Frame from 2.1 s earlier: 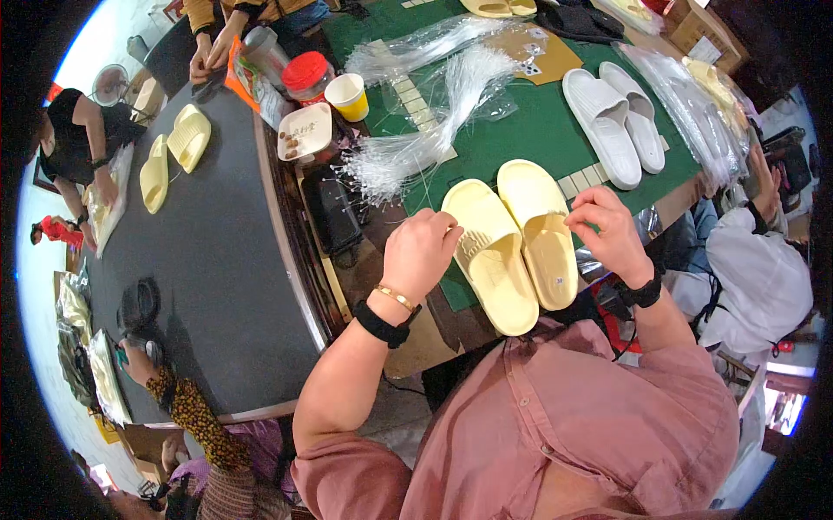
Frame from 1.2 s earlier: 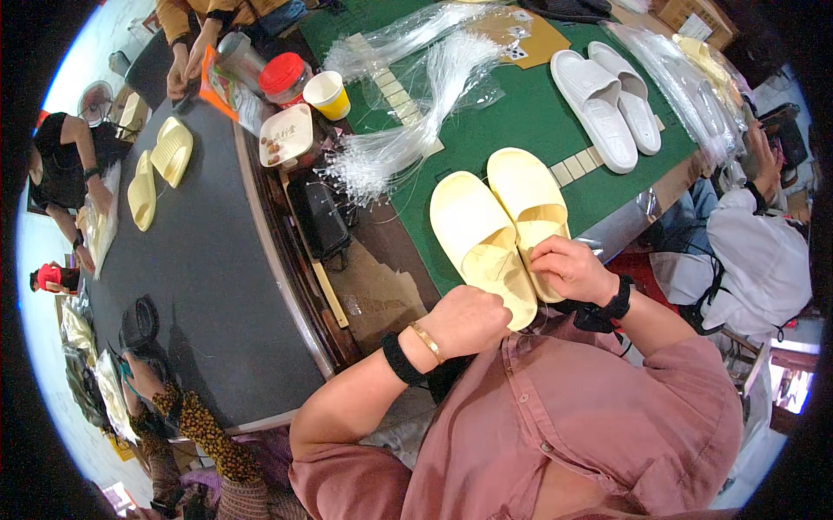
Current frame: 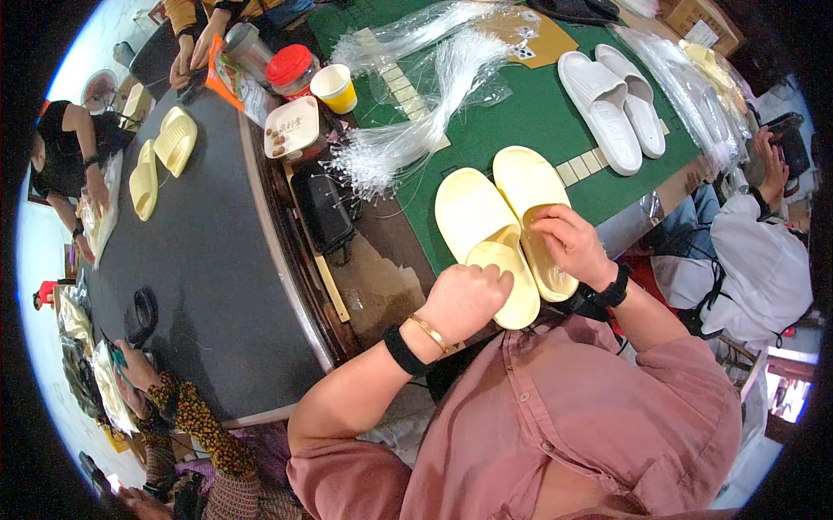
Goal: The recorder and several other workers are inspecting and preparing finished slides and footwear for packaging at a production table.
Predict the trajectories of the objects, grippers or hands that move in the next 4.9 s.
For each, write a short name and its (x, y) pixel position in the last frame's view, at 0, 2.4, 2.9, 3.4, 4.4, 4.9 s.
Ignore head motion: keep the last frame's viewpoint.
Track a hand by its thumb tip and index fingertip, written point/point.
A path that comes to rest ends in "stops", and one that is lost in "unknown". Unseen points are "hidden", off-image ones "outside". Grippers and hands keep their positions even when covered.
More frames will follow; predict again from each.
pale yellow slide sandal: (535, 220) (535, 218) (536, 218) (537, 219) (533, 237) (533, 237)
left hand: (496, 294)/(498, 288) (510, 301)/(517, 277) (504, 300)/(508, 273) (507, 302)/(511, 259) stops
right hand: (548, 237)/(539, 229) (546, 231)/(536, 215) (546, 231)/(536, 213) (551, 233)/(539, 219) (544, 160)/(554, 153) (475, 163)/(462, 154)

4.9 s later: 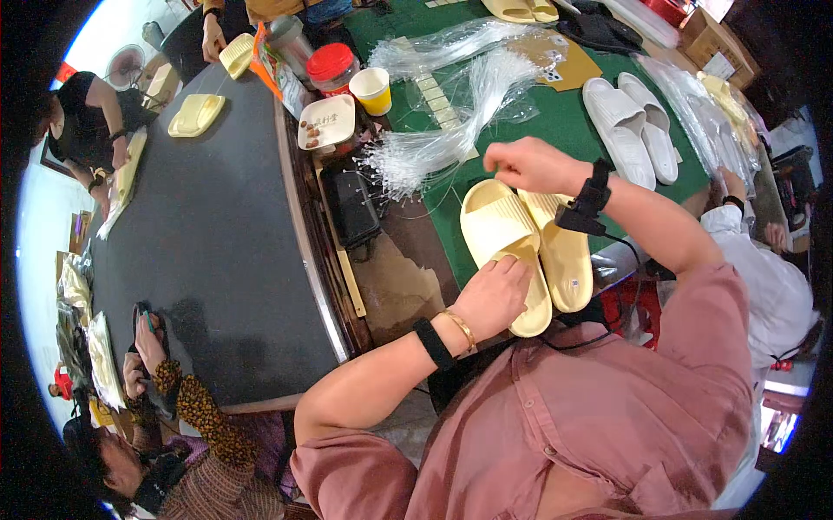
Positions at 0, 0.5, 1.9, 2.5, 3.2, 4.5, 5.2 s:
pale yellow slide sandal: (505, 253) (507, 257) (510, 285) stops
thin clear plastic tag tie: hidden (460, 184) (494, 214) (494, 220) (494, 221) (497, 228) (496, 229)
left hand: (518, 307)/(526, 271) (517, 307)/(521, 282) (491, 223)/(484, 225) (491, 231)/(486, 227) (492, 232)/(487, 229) (489, 232)/(484, 226) (488, 230)/(482, 224)
right hand: (502, 175)/(490, 166) (481, 193)/(481, 190) (504, 210)/(496, 201) (505, 218)/(498, 216) (503, 222)/(498, 220) (505, 228)/(504, 224) (506, 229)/(503, 226)

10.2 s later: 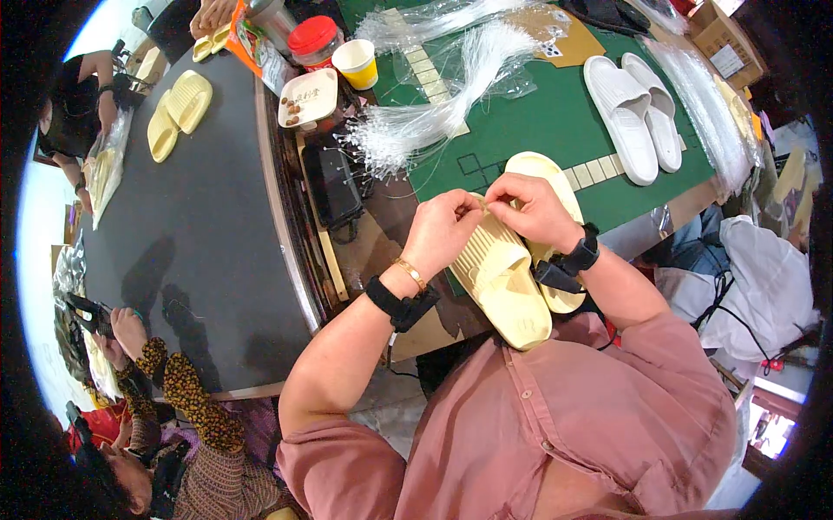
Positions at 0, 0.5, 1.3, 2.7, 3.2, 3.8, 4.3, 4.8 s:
pale yellow slide sandal: (500, 273) (501, 271) (504, 273) (502, 210) (467, 241) (466, 240) (468, 235) (473, 237)
pale yellow slide sandal: (545, 234) (545, 234) (545, 234) (554, 165) (542, 213) (540, 218) stops
thin clear plastic tag tie: (484, 203) (525, 139) hidden hidden hidden (626, 225) stops
left hand: (481, 213)/(475, 209) (491, 227)/(483, 188) (489, 228)/(477, 191) (469, 218)/(457, 184) (451, 209)/(432, 188) (449, 200)/(432, 181) (453, 197)/(435, 179) (450, 193)/(436, 174)
right hand: (495, 204)/(492, 198) (534, 131)/(529, 129) (693, 189)/(684, 176) (516, 180)/(524, 174) (486, 230)/(497, 219) (484, 227)/(495, 207) (487, 219)/(500, 195) (491, 223)/(499, 200)

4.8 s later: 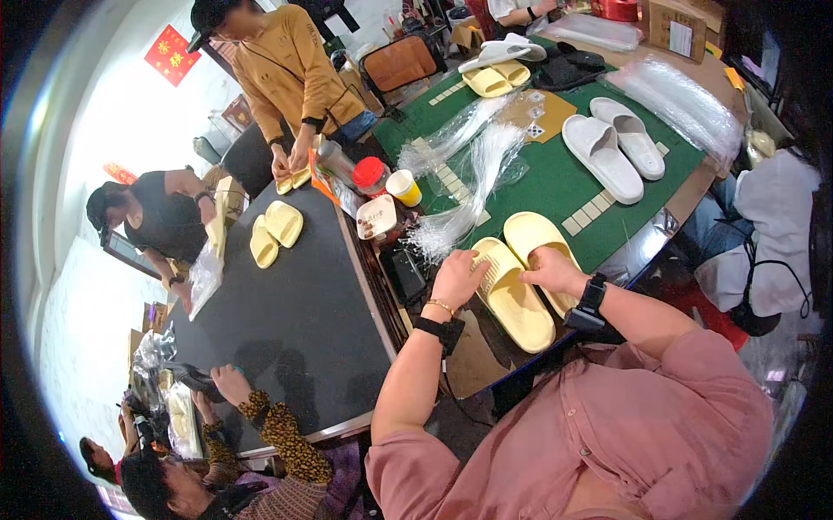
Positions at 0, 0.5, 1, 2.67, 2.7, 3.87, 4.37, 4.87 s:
bundle of white plastic tag ties: (471, 208) (471, 208) (470, 205) (434, 148) (432, 147) (480, 202) stops
left hand: (486, 264)/(475, 254) (461, 246)/(437, 225) (480, 216)/(452, 199) (423, 173)/(411, 176) (420, 172)/(408, 174) (452, 224)/(454, 213) (474, 250)/(462, 219) (460, 264)/(453, 242)
right hand: (521, 278)/(527, 261) (522, 286)/(528, 273) (518, 288)/(522, 279) (520, 285)/(526, 278) (520, 286)/(526, 277) (521, 286)/(526, 277) (523, 286)/(527, 276) (544, 194)/(546, 202)

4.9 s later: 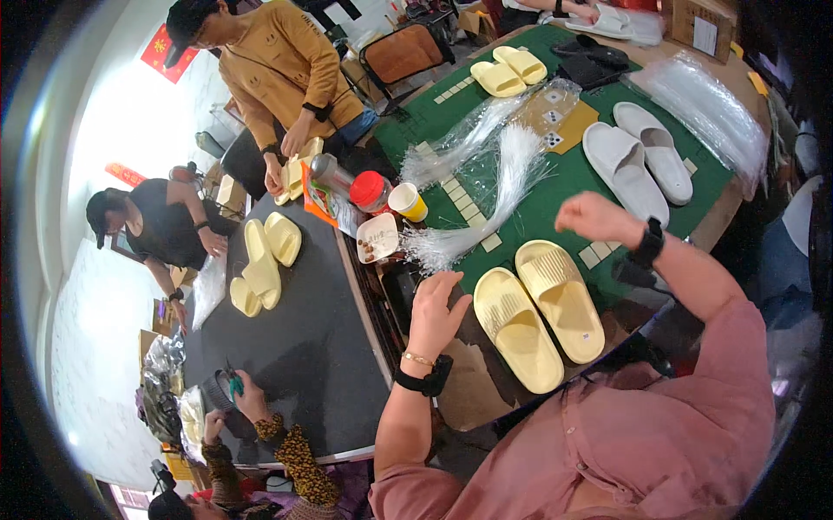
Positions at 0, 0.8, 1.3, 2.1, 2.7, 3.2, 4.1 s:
thin clear plastic tag tie: hidden hidden (478, 243) (471, 294) (490, 276) (491, 275) (521, 174)
left hand: (466, 299)/(459, 276) (455, 299)/(450, 284) (441, 278)/(441, 267) (450, 276)/(466, 289) (479, 294)/(491, 305) (470, 293)/(483, 302) (398, 268)/(392, 261)
right hand: (561, 221)/(563, 229) (478, 133)/(480, 140) (507, 228)/(501, 238) (498, 308)/(484, 294) (501, 258)/(491, 265) (503, 265)/(493, 274) (517, 161)/(519, 164)

